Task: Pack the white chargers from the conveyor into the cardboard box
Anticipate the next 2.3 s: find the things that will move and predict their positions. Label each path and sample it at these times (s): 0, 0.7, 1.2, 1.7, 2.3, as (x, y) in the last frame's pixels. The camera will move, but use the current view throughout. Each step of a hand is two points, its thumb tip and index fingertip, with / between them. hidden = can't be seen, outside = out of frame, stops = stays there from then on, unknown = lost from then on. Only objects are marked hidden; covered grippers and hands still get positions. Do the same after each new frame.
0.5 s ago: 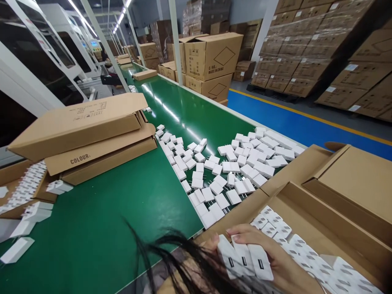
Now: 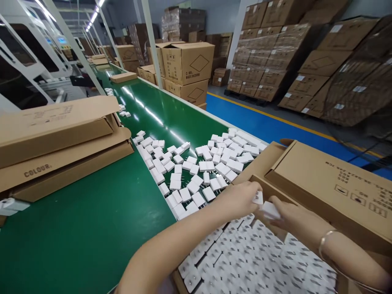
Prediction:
white USB charger: hidden hidden hidden (201, 204) (195, 209)
white USB charger: hidden hidden (224, 178) (214, 183) (215, 190)
left hand: (257, 210)/(258, 197) (202, 184)/(209, 186) (213, 200)/(218, 196) (206, 213)/(206, 200) (202, 226)/(200, 201)
right hand: (271, 224)/(269, 216) (250, 193)/(244, 193) (221, 181)/(227, 181) (224, 185)/(217, 184) (225, 185)/(215, 191)

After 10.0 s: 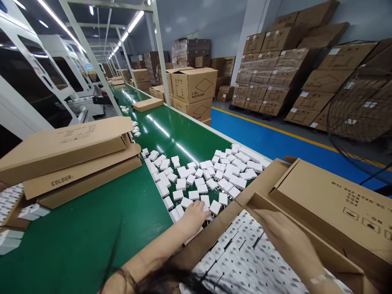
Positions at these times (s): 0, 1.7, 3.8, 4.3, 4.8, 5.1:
bunch of white chargers: hidden (204, 240) (249, 218) hidden hidden hidden
bunch of white chargers: hidden (233, 253) (283, 225) hidden hidden hidden
left hand: (201, 219)/(209, 217) (202, 230)/(210, 223) (267, 233)/(250, 203) (293, 233)/(284, 230) (204, 203)/(212, 205) (208, 214)/(213, 219)
right hand: (261, 222)/(251, 216) (228, 246)/(224, 226) (280, 223)/(277, 213) (288, 238)/(276, 225) (270, 226)/(265, 221) (229, 209)/(220, 211)

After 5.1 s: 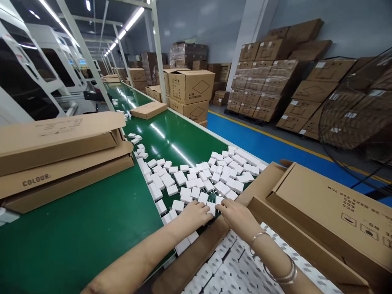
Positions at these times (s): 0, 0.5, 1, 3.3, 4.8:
bunch of white chargers: (211, 209) (188, 238) (207, 254) hidden hidden
bunch of white chargers: (220, 201) (207, 215) (228, 258) hidden hidden
left hand: (204, 220)/(209, 226) (183, 224)/(189, 236) (202, 237)/(205, 243) (204, 209)/(204, 214) unknown
right hand: (226, 214)/(216, 216) (214, 221)/(202, 217) (232, 264)/(219, 239) (215, 213)/(214, 211) unknown

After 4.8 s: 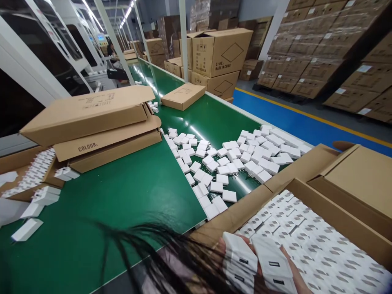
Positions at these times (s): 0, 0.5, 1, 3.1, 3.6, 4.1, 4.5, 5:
bunch of white chargers: hidden (240, 261) (320, 251) hidden hidden hidden hidden hidden

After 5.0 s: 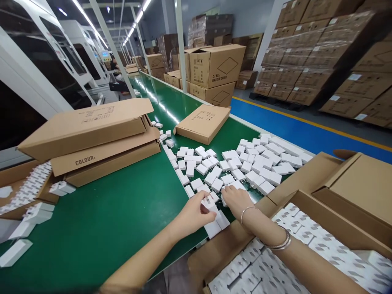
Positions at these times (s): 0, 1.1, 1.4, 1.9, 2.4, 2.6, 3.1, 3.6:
bunch of white chargers: hidden hidden (318, 272) (313, 273) (310, 281) (310, 278) (319, 287) (336, 288)
bunch of white chargers: hidden (226, 222) (226, 225) (239, 230) outside outside outside outside
left hand: (214, 214)/(213, 202) (218, 228)/(226, 226) (219, 237)/(227, 228) (246, 246)/(244, 226) outside/(294, 288) outside/(295, 293) outside/(274, 282) outside/(292, 292)

